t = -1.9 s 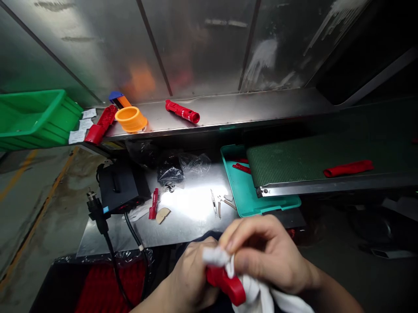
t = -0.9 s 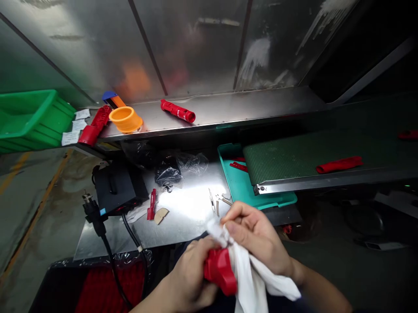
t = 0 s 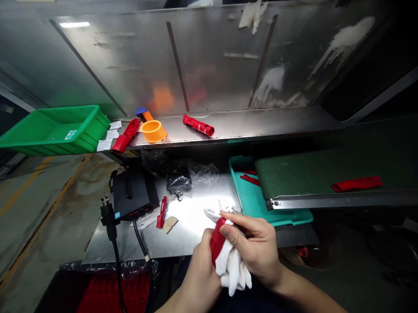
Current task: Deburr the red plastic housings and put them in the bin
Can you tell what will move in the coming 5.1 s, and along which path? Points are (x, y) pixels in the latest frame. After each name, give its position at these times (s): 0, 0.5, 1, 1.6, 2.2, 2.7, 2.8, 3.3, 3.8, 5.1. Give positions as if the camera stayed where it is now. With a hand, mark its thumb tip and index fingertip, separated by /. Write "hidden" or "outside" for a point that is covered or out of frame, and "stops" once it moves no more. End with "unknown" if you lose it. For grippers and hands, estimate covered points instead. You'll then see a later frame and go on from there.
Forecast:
red plastic housing: (218, 242) (202, 237) (212, 242) (228, 262) (234, 288) (212, 282) (206, 279) (193, 273) (158, 241) (127, 231)
white cloth glove: (233, 262) (214, 262) (224, 265) (261, 271) (253, 277) (229, 270) (226, 270) (205, 264) (190, 220) (186, 217)
left hand: (239, 259)/(225, 246) (224, 259)/(210, 242) (231, 267)/(222, 238) (232, 265)/(233, 255) (232, 280)/(231, 271) (209, 281)/(208, 269) (202, 279)/(202, 269) (184, 274)/(183, 265) (166, 241)/(162, 240) (132, 221)/(136, 220)
right hand: (221, 226)/(219, 215) (214, 238)/(200, 214) (206, 247)/(201, 230) (261, 235)/(246, 228) (235, 253)/(227, 251) (204, 242)/(201, 247) (200, 241)/(196, 243) (170, 232)/(171, 242) (178, 205)/(182, 207) (177, 203)/(180, 203)

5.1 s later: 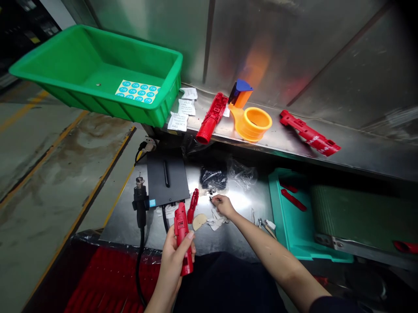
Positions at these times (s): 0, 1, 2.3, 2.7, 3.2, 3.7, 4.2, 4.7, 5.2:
red plastic housing: (184, 238) (299, 262) (362, 287) (354, 288) (355, 285) (352, 283) (356, 282) (318, 260) (277, 252)
small black ring part: (212, 197) (328, 277) outside outside outside outside outside (333, 287) (286, 278)
left hand: (195, 229)/(187, 221) (325, 283)/(310, 262) (362, 280)/(346, 255) (350, 281)/(343, 260) (381, 312)/(349, 269) (385, 309)/(353, 274) outside/(370, 276) (333, 275)/(311, 243) (278, 240)/(275, 237)
right hand: (210, 198)/(211, 199) (346, 284)/(325, 281) outside outside outside/(385, 310) (370, 312)/(381, 306) (379, 309)/(362, 273) (304, 236)/(296, 225) (261, 235)/(265, 229)

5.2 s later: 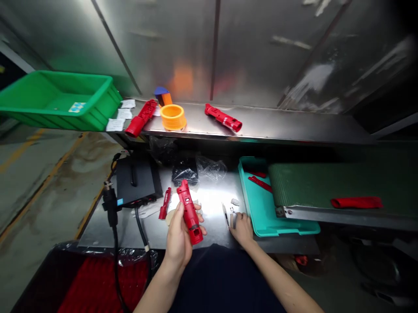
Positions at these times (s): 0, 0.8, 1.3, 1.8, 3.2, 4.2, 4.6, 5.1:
red plastic housing: (190, 212) (201, 212) (211, 214) (210, 216) (189, 210) (186, 221) (204, 222) (215, 223)
small black ring part: (195, 230) (204, 230) (214, 233) (213, 236) hidden hidden hidden hidden
metal cutting nippers: (233, 217) (230, 222) (228, 230) (228, 233) (216, 222) (215, 231) stops
white-handled deburring knife: (225, 216) (225, 216) hidden hidden hidden (223, 210) (234, 212) (241, 214)
left hand: (185, 200)/(196, 204) (199, 198)/(209, 202) (209, 198)/(216, 202) (212, 202)/(215, 204) (195, 201)/(195, 202) (197, 216)/(193, 203) (223, 227)/(208, 203) (239, 230)/(217, 201)
right hand: (232, 222)/(236, 216) (240, 242)/(228, 222) (234, 228)/(235, 222) (230, 225)/(232, 217) (223, 220)/(223, 216) (220, 209)/(223, 207) (232, 200)/(235, 193) (233, 205)/(234, 206)

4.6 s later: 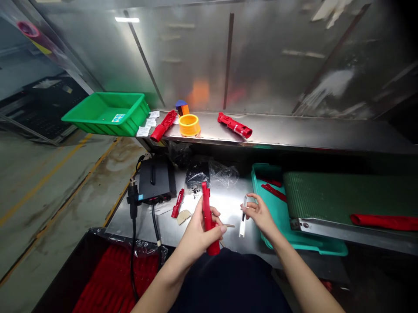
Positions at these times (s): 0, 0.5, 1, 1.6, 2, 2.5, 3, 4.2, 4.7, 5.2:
red plastic housing: (210, 219) (220, 222) (177, 227) (175, 212) (201, 206) (214, 214) (214, 207) (215, 213) (213, 213) (213, 220)
white cloth glove: (193, 204) (193, 204) (193, 204) (186, 203) (175, 218) (202, 228) (213, 214) (220, 199) (221, 208) (219, 214)
white-handled deburring knife: (243, 218) (250, 221) (242, 236) stops
left hand: (227, 225)/(215, 203) (242, 231)/(223, 202) (193, 229)/(182, 210) (190, 217)/(176, 198) (218, 224)/(210, 199) (229, 233)/(228, 223) (237, 235)/(221, 200) (230, 224)/(220, 199) (229, 224)/(219, 200) (221, 229)/(218, 207)
right hand: (241, 205)/(244, 199) (242, 209)/(243, 211) (216, 214)/(218, 211) (203, 203)/(207, 206) (202, 218)/(203, 223) (216, 224)/(218, 235) (222, 215)/(224, 221) (221, 200)/(221, 188) (229, 194)/(224, 198) (213, 203)/(211, 199)

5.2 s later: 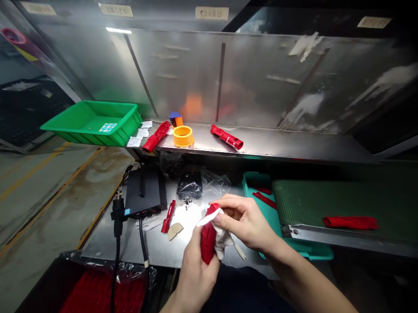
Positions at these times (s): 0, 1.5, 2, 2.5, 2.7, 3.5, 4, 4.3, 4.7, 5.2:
red plastic housing: (209, 234) (211, 243) (215, 247) (217, 267) (221, 279) (221, 274) (190, 239) (190, 237) (203, 240) (228, 255)
white-handled deburring knife: (239, 250) (239, 250) (239, 250) (239, 250) (239, 250) (239, 250) (239, 250) (231, 241) (250, 229) (334, 296)
small white sponge block: hidden (230, 220) (248, 231) (246, 239) (241, 258) (238, 250) (235, 228) (234, 222) stops
left hand: (217, 243)/(213, 220) (219, 252)/(212, 225) (226, 258)/(215, 230) (216, 270)/(213, 245) (218, 281)/(215, 250) (214, 273)/(215, 252) (190, 226)/(198, 224) (190, 221)/(202, 222) (203, 224)/(215, 237) (255, 277)/(242, 245)
right hand: (210, 216)/(207, 212) (222, 223)/(225, 213) (239, 225)/(238, 226) (243, 235)/(235, 230) (232, 265)/(225, 266) (227, 248)/(225, 257) (231, 226)/(233, 220) (228, 243)/(232, 241) (252, 225)/(244, 214) (277, 272)/(262, 261)

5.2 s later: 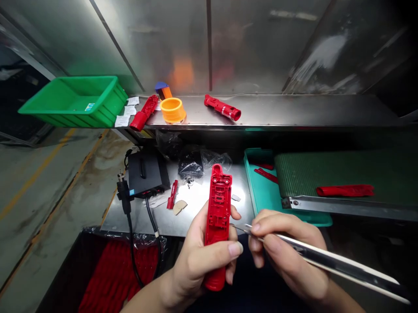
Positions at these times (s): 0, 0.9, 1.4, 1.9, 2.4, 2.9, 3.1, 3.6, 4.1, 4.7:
red plastic housing: (217, 226) (226, 242) stops
white-handled deburring knife: (327, 261) (329, 285) (326, 283) (324, 283) (322, 281) (318, 281) stops
left hand: (243, 245)/(234, 216) (254, 266)/(247, 229) (252, 265)/(245, 229) (252, 267)/(245, 232) (250, 266)/(243, 230) (249, 265)/(243, 228) (248, 265)/(242, 230) stops
right hand: (266, 240)/(250, 230) (254, 250)/(252, 246) (254, 250)/(249, 246) (252, 253)/(248, 249) (254, 249)/(249, 246) (254, 249)/(247, 249) (253, 248)/(245, 248) (255, 252)/(248, 251) stops

